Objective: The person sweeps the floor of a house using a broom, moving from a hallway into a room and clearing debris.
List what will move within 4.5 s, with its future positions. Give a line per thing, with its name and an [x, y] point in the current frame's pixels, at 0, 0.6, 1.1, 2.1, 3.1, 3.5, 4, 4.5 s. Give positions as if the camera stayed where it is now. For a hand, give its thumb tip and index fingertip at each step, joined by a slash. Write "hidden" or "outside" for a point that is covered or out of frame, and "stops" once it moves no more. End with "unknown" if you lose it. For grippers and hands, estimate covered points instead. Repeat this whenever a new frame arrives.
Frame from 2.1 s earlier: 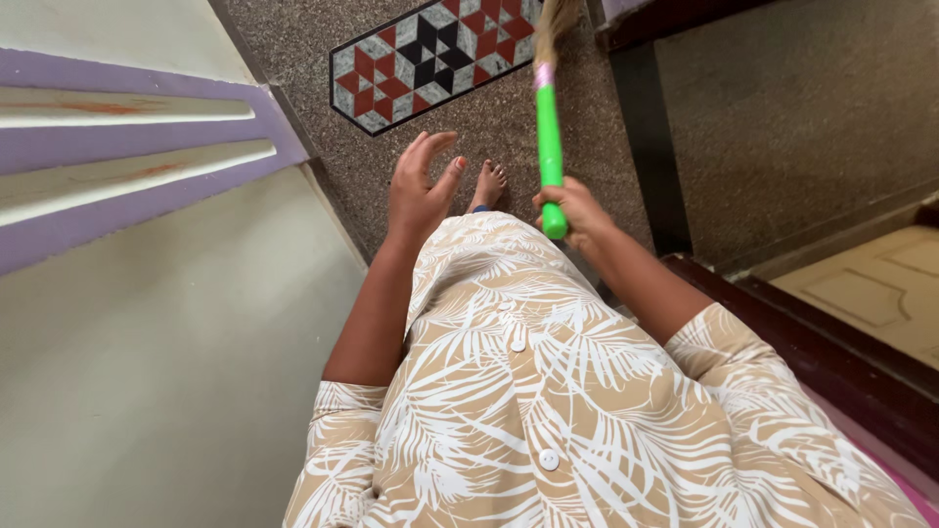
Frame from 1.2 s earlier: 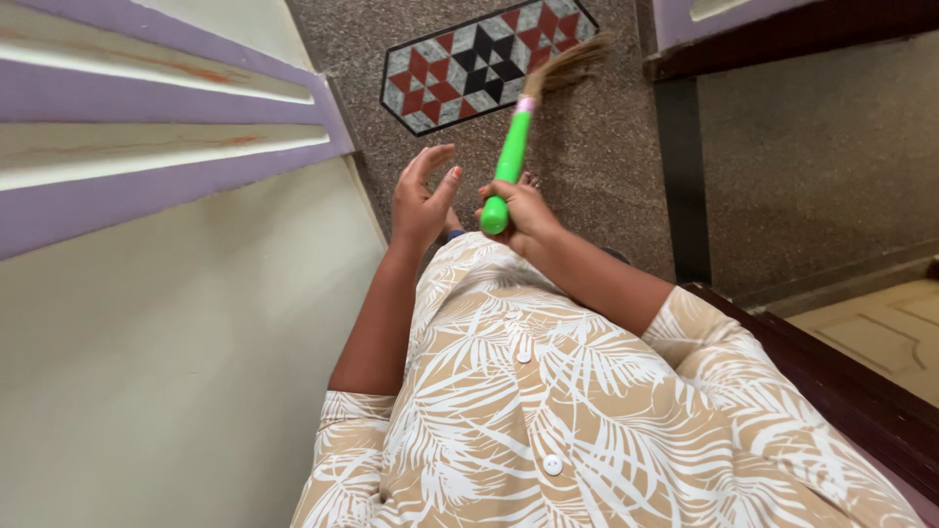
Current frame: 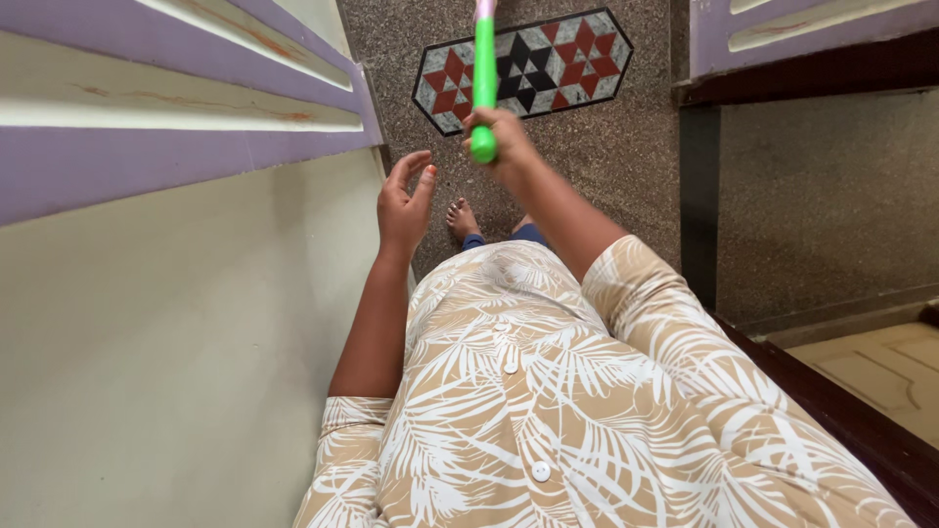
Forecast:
grass broom with green handle: [484, 32] [499, 111] outside outside outside outside outside outside
left hand: [432, 170]/[427, 154] [438, 156]/[431, 139] [435, 144]/[423, 128] [571, 99]/[551, 85] [569, 94]/[549, 81] [564, 98]/[547, 84] [530, 39]/[513, 23] [504, 11]/outside
right hand: [467, 119]/[470, 118] [465, 160]/[462, 166] [533, 67]/[535, 43] outside outside outside outside outside

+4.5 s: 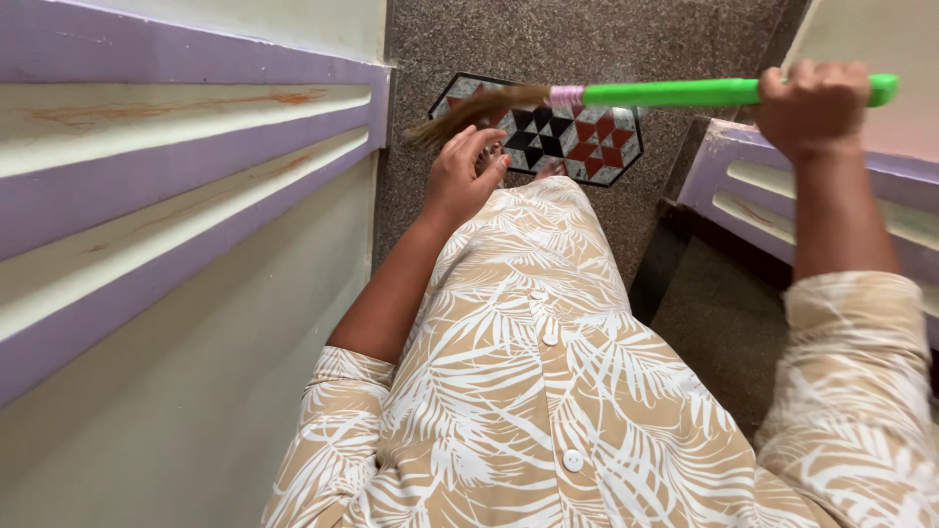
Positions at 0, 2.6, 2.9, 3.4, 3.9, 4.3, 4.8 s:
grass broom with green handle: [616, 95] [772, 519] [765, 516] [699, 516] outside outside [638, 520]
dark brown wooden door: hidden outside outside [897, 451] [832, 464] [811, 520] outside
left hand: [505, 160]/[500, 137] [914, 513]/[934, 512] [899, 520]/[925, 526] [815, 526]/outside outside/[781, 525] outside outside
right hand: [774, 94]/[796, 103] outside outside outside outside outside outside

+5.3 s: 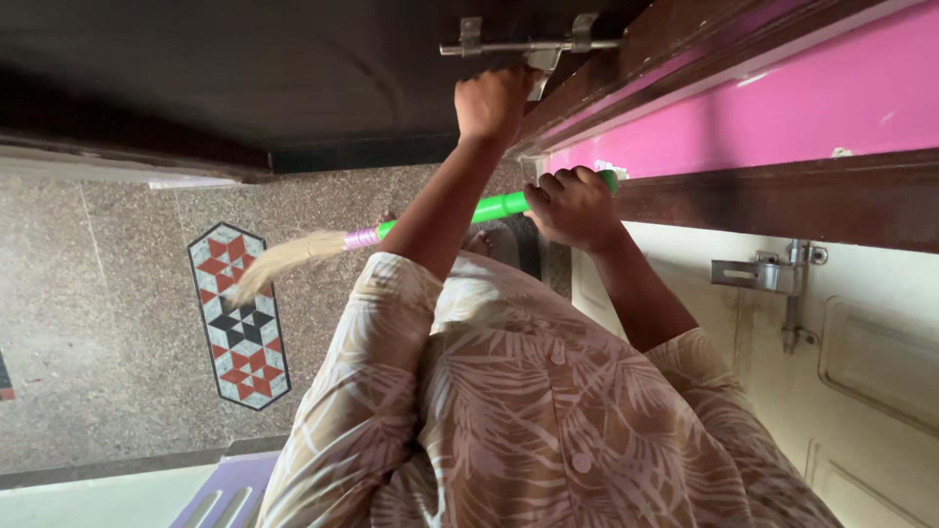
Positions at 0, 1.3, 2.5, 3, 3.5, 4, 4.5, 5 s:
grass broom with green handle: [389, 232] [163, 362] [5, 365] [24, 375] outside outside outside outside
dark brown wooden door: [301, 76] [195, 165] stops
left hand: [533, 71]/[515, 89] [155, 423]/[95, 433] outside outside outside outside outside outside
right hand: [530, 212]/[533, 190] [188, 271]/[183, 265] [18, 285]/[8, 266] outside outside outside outside outside

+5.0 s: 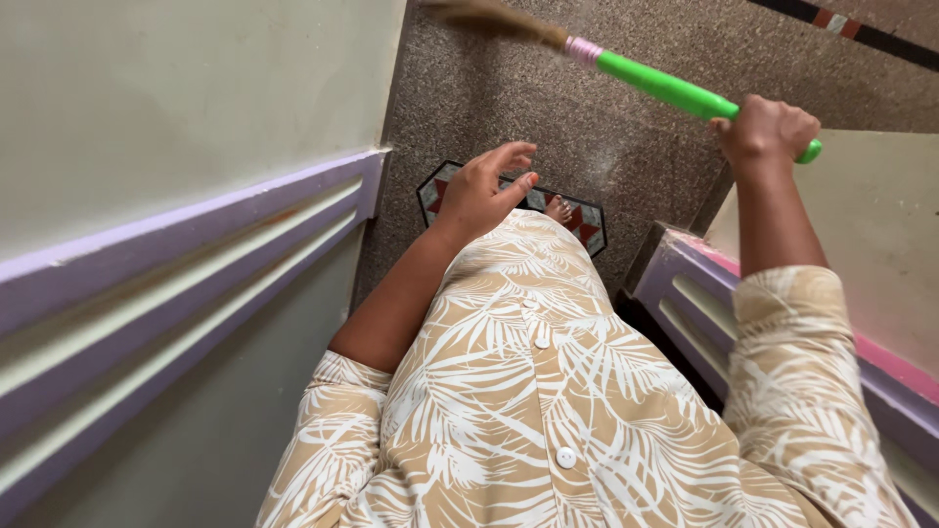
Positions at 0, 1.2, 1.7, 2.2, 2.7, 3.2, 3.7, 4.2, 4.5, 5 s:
grass broom with green handle: [619, 67] [667, 71] [685, 169] [680, 86] [739, 151] [711, 84] [699, 75] [645, 117] [673, 21] [670, 76]
left hand: [532, 178]/[529, 150] [618, 234]/[605, 203] [595, 233]/[584, 206] [587, 230]/[577, 204] [600, 228]/[588, 201] [599, 231]/[589, 204] [591, 224]/[581, 198] [590, 187]/[582, 162] [554, 77]/[552, 53] [578, 47]/[585, 24]
right hand: [712, 125]/[747, 136] [758, 149]/[790, 152] [796, 193]/[834, 186] [779, 169]/[810, 176] [863, 182]/[909, 180] [828, 167]/[873, 168] [788, 138]/[823, 141] [746, 152]/[784, 155] [729, 114]/[761, 119] [744, 163]/[774, 172]

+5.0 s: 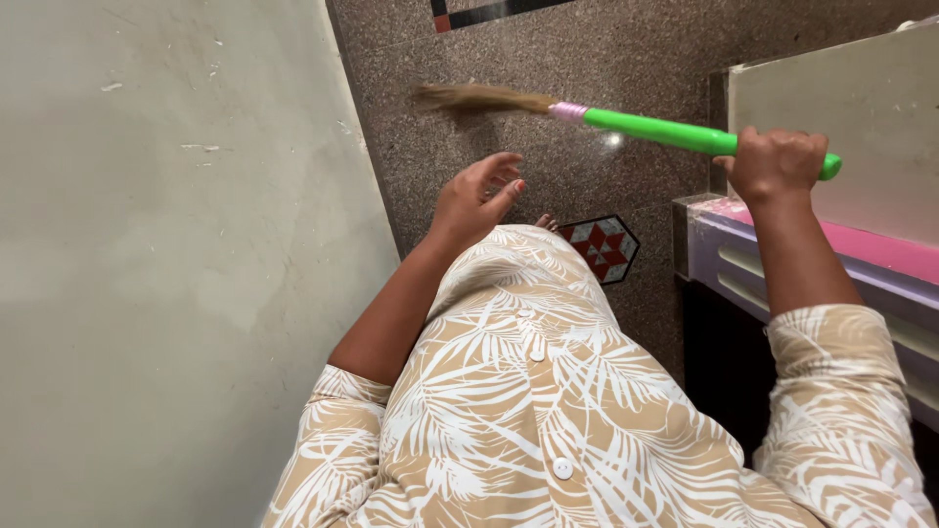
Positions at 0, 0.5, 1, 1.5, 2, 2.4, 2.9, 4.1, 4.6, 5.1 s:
grass broom with green handle: [613, 120] [619, 93] [704, 214] [677, 69] [696, 184] [737, 135] [668, 68] [583, 282] [610, 173] [617, 288]
left hand: [522, 186]/[518, 161] [537, 198]/[532, 176] [578, 222]/[573, 199] [557, 233]/[547, 212] [578, 216]/[570, 193] [595, 213]/[588, 193] [582, 181]/[576, 159] [529, 154]/[535, 147] [535, 155]/[540, 147] [542, 162]/[548, 155]
right hand: [721, 160]/[753, 158] [730, 174]/[768, 177] [844, 242]/[881, 242] [787, 116]/[817, 114] [838, 219]/[883, 222] [863, 157]/[889, 160] [758, 169]/[794, 176] [589, 390]/[593, 400] [613, 314]/[623, 314] [599, 383]/[595, 395]

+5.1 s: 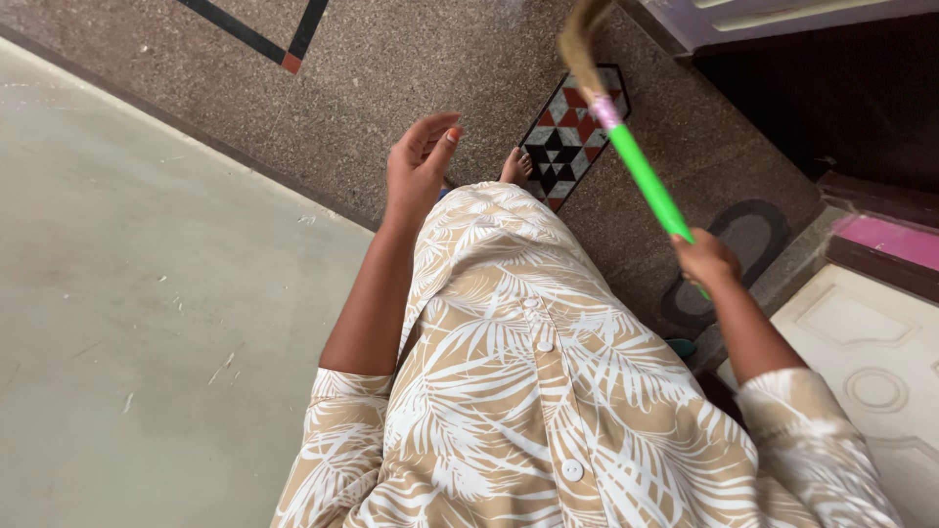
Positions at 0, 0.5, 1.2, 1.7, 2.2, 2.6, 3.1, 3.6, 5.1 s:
grass broom with green handle: [622, 142] [555, 85] [529, 105] [613, 131] [538, 29] outside outside outside outside
left hand: [455, 133]/[455, 119] [442, 135]/[441, 121] [433, 143]/[432, 127] [430, 143]/[429, 126] [398, 156]/[397, 141] [386, 150]/[384, 135] [405, 120]/[397, 107] [499, 27]/[486, 12] outside
right hand: [676, 235]/[682, 245] [641, 202]/[652, 190] [602, 199]/[612, 200] [649, 232]/[645, 237] [592, 120]/[597, 123] [615, 93]/[619, 94] [573, 54]/[588, 36] outside outside

